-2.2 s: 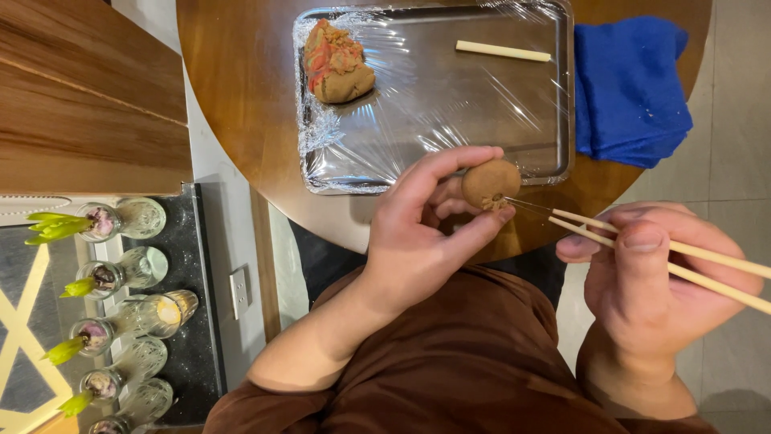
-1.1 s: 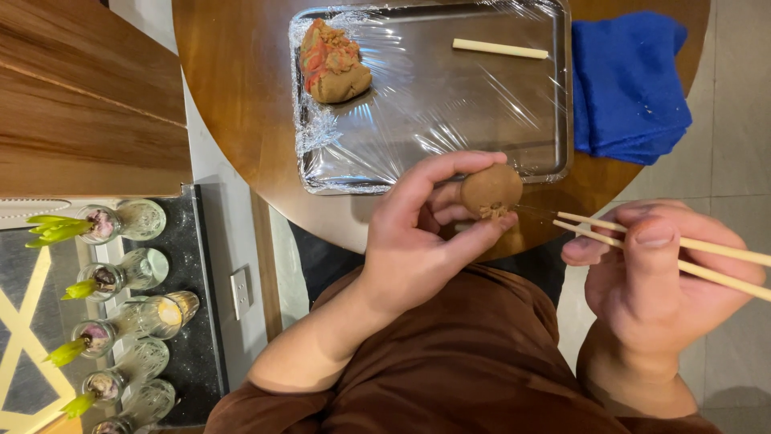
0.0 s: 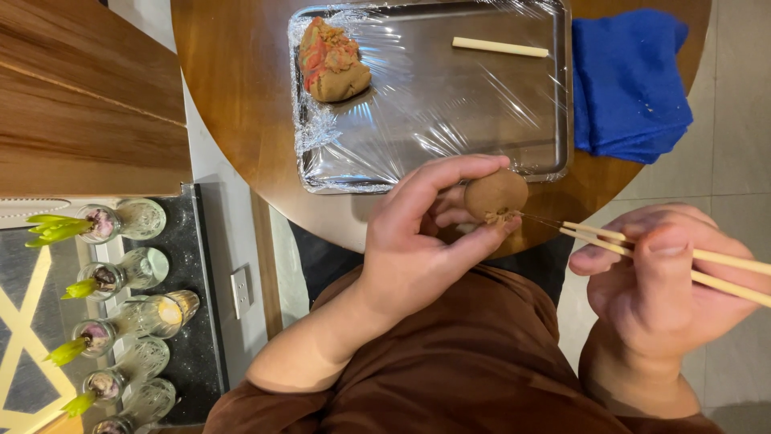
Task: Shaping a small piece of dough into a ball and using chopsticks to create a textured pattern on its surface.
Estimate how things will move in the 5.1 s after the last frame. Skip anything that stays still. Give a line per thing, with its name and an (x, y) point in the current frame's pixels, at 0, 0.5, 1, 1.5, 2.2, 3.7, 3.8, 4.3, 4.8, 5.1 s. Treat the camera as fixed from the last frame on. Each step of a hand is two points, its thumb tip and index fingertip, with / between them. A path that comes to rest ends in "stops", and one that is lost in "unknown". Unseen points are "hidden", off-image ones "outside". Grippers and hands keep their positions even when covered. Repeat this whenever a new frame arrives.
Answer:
small brown dough ball: (496, 195) (497, 194) (494, 189) (473, 165) (484, 175) (480, 166) (481, 166) (482, 180) stops
pair of needle-tipped wooden chopsticks: (681, 262) (686, 265) (716, 244) outside outside outside outside (686, 262) (662, 260) (662, 261)
left hand: (512, 225)/(497, 166) (510, 223)/(496, 166) (509, 228)/(496, 156) (486, 202)/(473, 129) (501, 214)/(479, 143) (491, 207)/(470, 132) (495, 212)/(473, 133) (501, 211)/(483, 146) stops
right hand: (658, 230)/(633, 239) (667, 235)/(643, 244) (727, 215)/(668, 228) (754, 141)/(729, 153) outside/(749, 83) outside outside (656, 234)/(635, 222) (626, 229)/(607, 221) (623, 228)/(606, 217)

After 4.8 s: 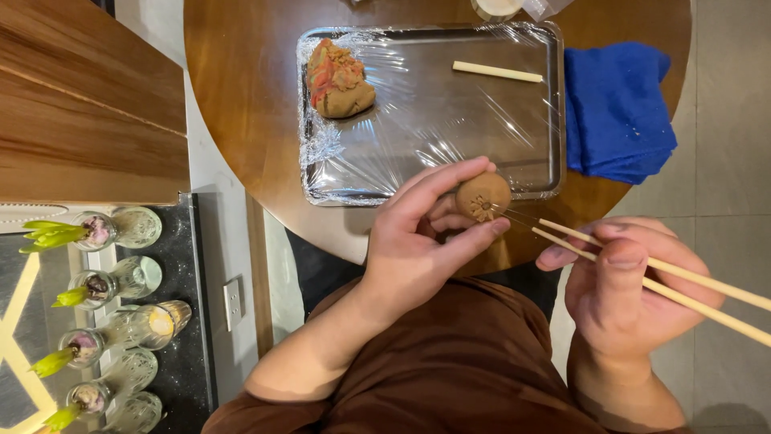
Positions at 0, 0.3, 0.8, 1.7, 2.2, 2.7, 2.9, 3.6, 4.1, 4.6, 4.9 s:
small brown dough ball: (483, 197) (483, 198) (480, 198) (475, 202) (479, 203) (480, 204) (480, 204) (482, 208) (484, 215) stops
pair of needle-tipped wooden chopsticks: (652, 274) (651, 275) (669, 280) (668, 272) (664, 269) (660, 269) (659, 270) (657, 266) (658, 268) stops
left hand: (501, 227)/(486, 167) (501, 227)/(487, 168) (500, 227)/(484, 171) (502, 223)/(477, 180) (505, 231)/(480, 182) (506, 231)/(482, 181) (506, 231)/(483, 182) (507, 239)/(478, 187) (510, 247)/(481, 194) (512, 252)/(483, 198) (514, 252)/(485, 199)
right hand: (618, 244)/(600, 236) (615, 243)/(598, 233) (640, 253)/(621, 244) (632, 236)/(617, 247) (626, 237)/(610, 246) (626, 236)/(607, 241) (624, 237)/(606, 241) (623, 233)/(606, 242) (625, 237)/(607, 244) (626, 236)/(603, 260) (626, 237)/(604, 268)

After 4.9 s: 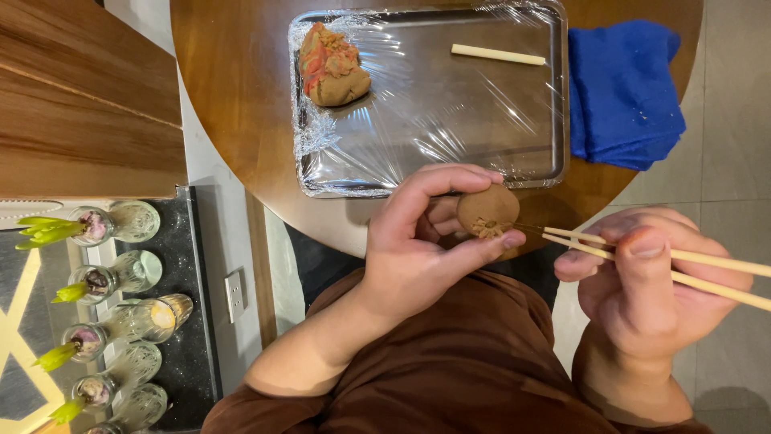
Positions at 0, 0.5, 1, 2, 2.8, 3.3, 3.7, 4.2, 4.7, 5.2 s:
small brown dough ball: (488, 210) (489, 209) (487, 204) (473, 184) (477, 192) (472, 174) (469, 179) (453, 166) (444, 155) (441, 155)
pair of needle-tipped wooden chopsticks: (669, 264) (673, 268) (681, 273) (702, 269) (702, 267) (705, 239) (706, 233) outside (769, 76) outside
left hand: (515, 244)/(484, 189) (516, 241)/(486, 187) (514, 234)/(484, 181) (488, 214)/(473, 145) (496, 227)/(481, 153) (476, 208)/(466, 140) (483, 199)/(475, 147) (455, 176)/(461, 144) (446, 158)/(454, 138) (444, 163)/(449, 138)
right hand: (633, 227)/(608, 259) (640, 231)/(616, 258) (651, 241)/(625, 246) (689, 240)/(667, 243) (690, 237)/(670, 243) (694, 204)/(666, 212) (689, 197)/(661, 209) (765, 111)/(736, 124) (721, 55)/(711, 57) (744, 60)/(732, 63)

